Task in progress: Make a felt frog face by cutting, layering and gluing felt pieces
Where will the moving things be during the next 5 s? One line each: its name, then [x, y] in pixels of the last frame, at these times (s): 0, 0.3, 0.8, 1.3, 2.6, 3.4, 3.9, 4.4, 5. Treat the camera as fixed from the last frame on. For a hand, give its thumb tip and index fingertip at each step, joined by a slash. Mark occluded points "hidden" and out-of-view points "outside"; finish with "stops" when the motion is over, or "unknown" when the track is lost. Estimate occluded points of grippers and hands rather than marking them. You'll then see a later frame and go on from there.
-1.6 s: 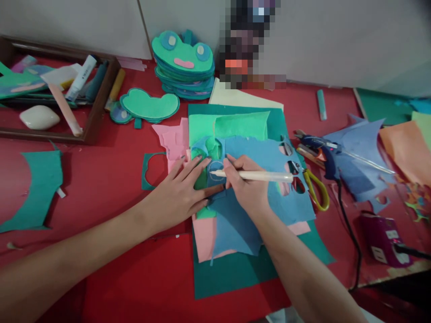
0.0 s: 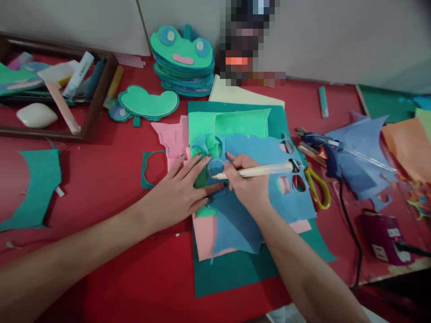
white marker pen: [253, 171] [256, 170] [263, 167] [266, 165] [265, 168] [257, 164] [134, 155] [95, 156] [95, 156]
right hand: [226, 163]/[233, 180] [229, 162]/[238, 179] [236, 159]/[247, 176] [239, 154]/[249, 172] [238, 156]/[247, 173] [240, 151]/[238, 148] [141, 153]/[125, 142] [211, 186]/[193, 176] [301, 178]/[287, 176]

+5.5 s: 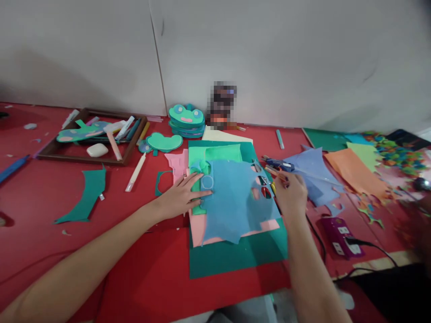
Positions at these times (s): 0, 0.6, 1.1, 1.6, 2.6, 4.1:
scissors with red and yellow handles: [267, 184] [267, 184] [267, 184] [267, 184] [275, 184] [228, 182]
dark blue hot glue gun: [283, 167] [283, 167] [289, 160] [286, 164] stops
right hand: [278, 179]/[276, 173] [286, 179]/[289, 184] [290, 170]/[293, 175] [287, 177]/[288, 179] [282, 200]/[286, 194] [217, 182]/[212, 189]

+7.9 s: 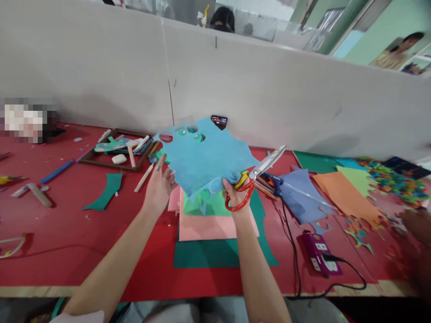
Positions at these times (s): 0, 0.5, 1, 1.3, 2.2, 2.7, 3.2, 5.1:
light blue felt sheet with cut-out holes: [203, 157] [192, 176] [208, 169] [212, 171] [213, 185] [214, 183] [205, 162] [221, 168]
scissors with red and yellow handles: [251, 178] [246, 179] [240, 179] [236, 177] [244, 172] [243, 172] hidden [256, 170]
light green felt sheet: [203, 203] [203, 203] [203, 203] [204, 201] [181, 176] stops
right hand: [223, 180]/[234, 182] [218, 183]/[229, 183] [209, 188]/[219, 183] [210, 184]/[216, 175] [220, 177]/[228, 171] [219, 177]/[229, 173] unknown

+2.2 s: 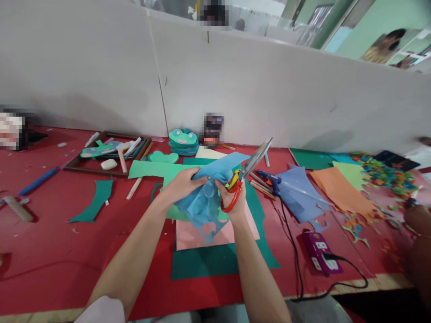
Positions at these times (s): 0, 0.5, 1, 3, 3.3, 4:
light blue felt sheet with cut-out holes: [210, 190] [211, 188] [201, 166] [218, 172] [227, 173] [216, 174]
scissors with red and yellow handles: [242, 175] [241, 174] hidden [255, 172] [267, 175] [262, 180]
left hand: [210, 177]/[200, 183] [209, 185]/[207, 185] [196, 167]/[195, 164] [218, 200]/[216, 195] [228, 198]/[229, 193] [226, 185]/[232, 176]

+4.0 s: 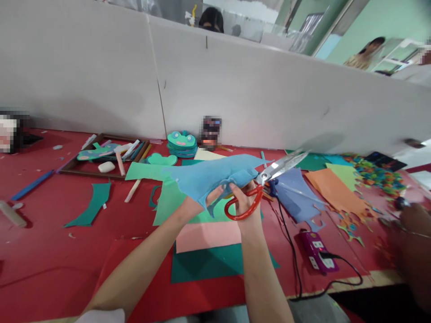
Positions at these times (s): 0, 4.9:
light blue felt sheet with cut-out holes: [215, 176] [179, 190]
left hand: [226, 186]/[231, 178] [205, 196]/[214, 185]

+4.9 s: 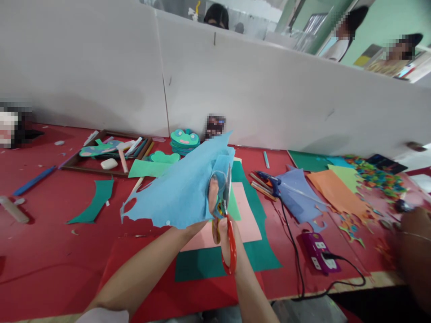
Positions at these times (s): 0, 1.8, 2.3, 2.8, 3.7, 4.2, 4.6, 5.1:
light blue felt sheet with cut-out holes: [185, 188] hidden hidden [190, 178] [192, 175] [211, 167] [228, 160] [216, 164]
scissors with red and yellow handles: hidden [230, 217] [233, 213] [231, 207] [228, 215] [229, 207] [232, 200] [221, 206]

